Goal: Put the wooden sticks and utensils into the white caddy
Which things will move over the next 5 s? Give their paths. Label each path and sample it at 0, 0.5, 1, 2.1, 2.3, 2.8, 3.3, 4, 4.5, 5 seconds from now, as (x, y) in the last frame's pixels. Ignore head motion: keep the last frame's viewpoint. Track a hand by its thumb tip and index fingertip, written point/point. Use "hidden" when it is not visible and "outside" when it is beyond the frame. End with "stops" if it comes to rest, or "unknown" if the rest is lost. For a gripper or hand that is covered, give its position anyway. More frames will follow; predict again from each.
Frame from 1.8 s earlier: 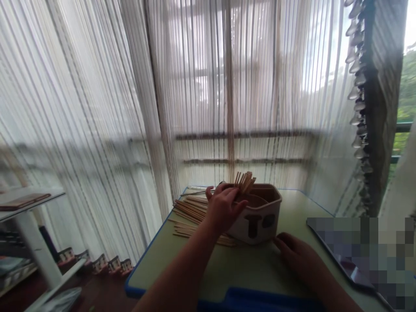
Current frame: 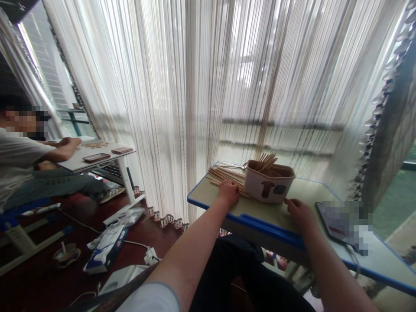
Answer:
thin wooden stick: hidden hidden (236, 181) (243, 144) (253, 144) (260, 159) (260, 159) (248, 153) (240, 155) (248, 146)
left hand: (238, 192)/(238, 191) (237, 187)/(239, 187) (238, 180)/(241, 177) (248, 156)/(247, 150) (252, 158)/(252, 155) (252, 161)/(253, 158) (261, 167)/(263, 168) (244, 157)/(247, 149) (233, 152)/(232, 150) (246, 154)/(247, 154)
right hand: (286, 199)/(285, 203) (286, 199)/(285, 203) (284, 200)/(282, 205) (281, 202)/(279, 205) (281, 202)/(279, 205) (281, 201)/(279, 205) (281, 201)/(279, 205) (281, 201)/(279, 206) (279, 198)/(277, 203) (275, 196)/(273, 201)

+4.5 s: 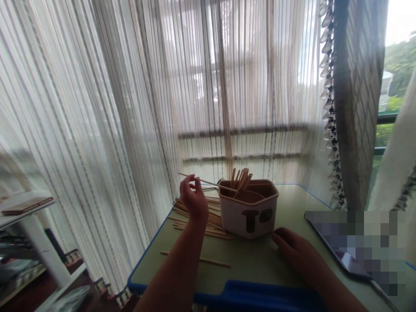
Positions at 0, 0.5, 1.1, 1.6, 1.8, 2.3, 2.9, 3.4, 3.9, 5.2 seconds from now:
thin wooden stick: (207, 182) (214, 167) (228, 175) (235, 181) (235, 181) hidden hidden hidden hidden hidden
thin wooden stick: (196, 259) (196, 259) (196, 259) (196, 259) (196, 259) (196, 259) (202, 253) (195, 251) (218, 157) (235, 182)
left hand: (196, 179)/(195, 175) (214, 179)/(216, 177) (225, 186)/(226, 184) (223, 186)/(221, 181) (219, 186)/(217, 183) (229, 252)/(223, 237) (218, 261)/(223, 261) (217, 241)/(223, 234) (219, 156)/(220, 154) (227, 184)/(231, 182)
right hand: (273, 233)/(271, 240) (267, 230)/(265, 237) (272, 231)/(270, 237) (275, 235)/(273, 240) (276, 235)/(273, 241) (280, 227)/(280, 238) (281, 229)/(280, 239) (277, 236)/(280, 233) (278, 240)/(279, 242) (275, 246)/(275, 244)

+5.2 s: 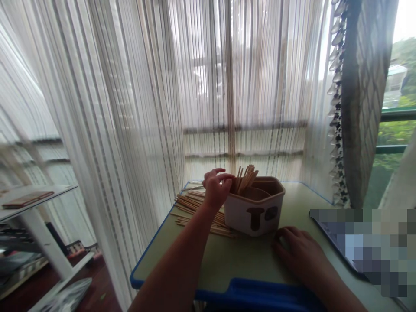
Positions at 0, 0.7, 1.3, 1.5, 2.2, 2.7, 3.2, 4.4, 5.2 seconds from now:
thin wooden stick: hidden hidden hidden hidden hidden hidden hidden (207, 235) (225, 226)
left hand: (229, 179)/(234, 177) (234, 184)/(236, 177) (238, 183)/(234, 181) (236, 181)/(235, 180) (235, 180)/(235, 180) (217, 203)/(213, 193) (212, 238)/(214, 236) (216, 239)/(218, 239) (219, 231)/(217, 231)
right hand: (276, 241)/(276, 239) (276, 241)/(275, 239) (275, 240)/(274, 236) (273, 239)/(272, 237) (273, 239)/(273, 236) (271, 243)/(268, 243) (270, 256)/(267, 240) unknown

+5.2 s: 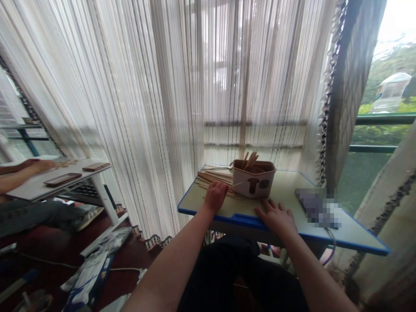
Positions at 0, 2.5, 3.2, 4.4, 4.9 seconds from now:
thin wooden stick: hidden hidden hidden (215, 191) (211, 172)
left hand: (229, 188)/(227, 189) (222, 193)/(222, 191) (224, 192)/(223, 192) (224, 189)/(224, 190) (209, 177)/(213, 175)

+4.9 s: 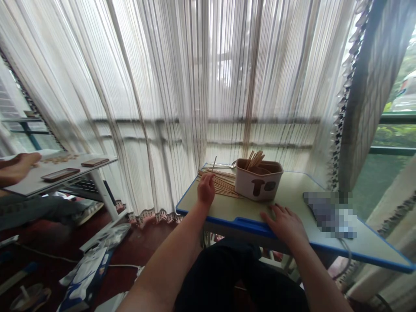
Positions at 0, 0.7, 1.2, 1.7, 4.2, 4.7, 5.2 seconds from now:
thin wooden stick: (213, 172) (225, 172) (236, 143) (241, 153) (239, 152) (241, 161) (246, 158)
left hand: (211, 178)/(215, 175) (222, 175)/(224, 172) (238, 147)/(238, 145) (241, 161)/(242, 159) (242, 161)/(245, 164) (238, 162)/(237, 162) (244, 165)/(248, 159)

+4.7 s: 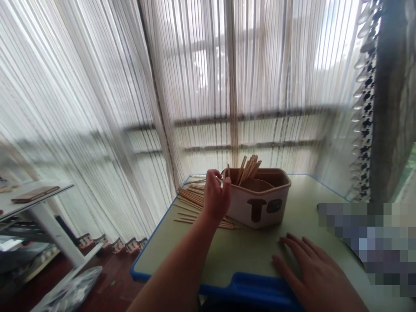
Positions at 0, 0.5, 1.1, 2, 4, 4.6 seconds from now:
thin wooden stick: (229, 175) (236, 169) hidden hidden hidden hidden
thin wooden stick: hidden hidden hidden (204, 225) (218, 167) (225, 173)
left hand: (226, 177)/(223, 176) (235, 181)/(239, 171) (235, 182)/(239, 174) (218, 227)/(218, 224) (220, 170)/(221, 168) (226, 179)/(230, 176)

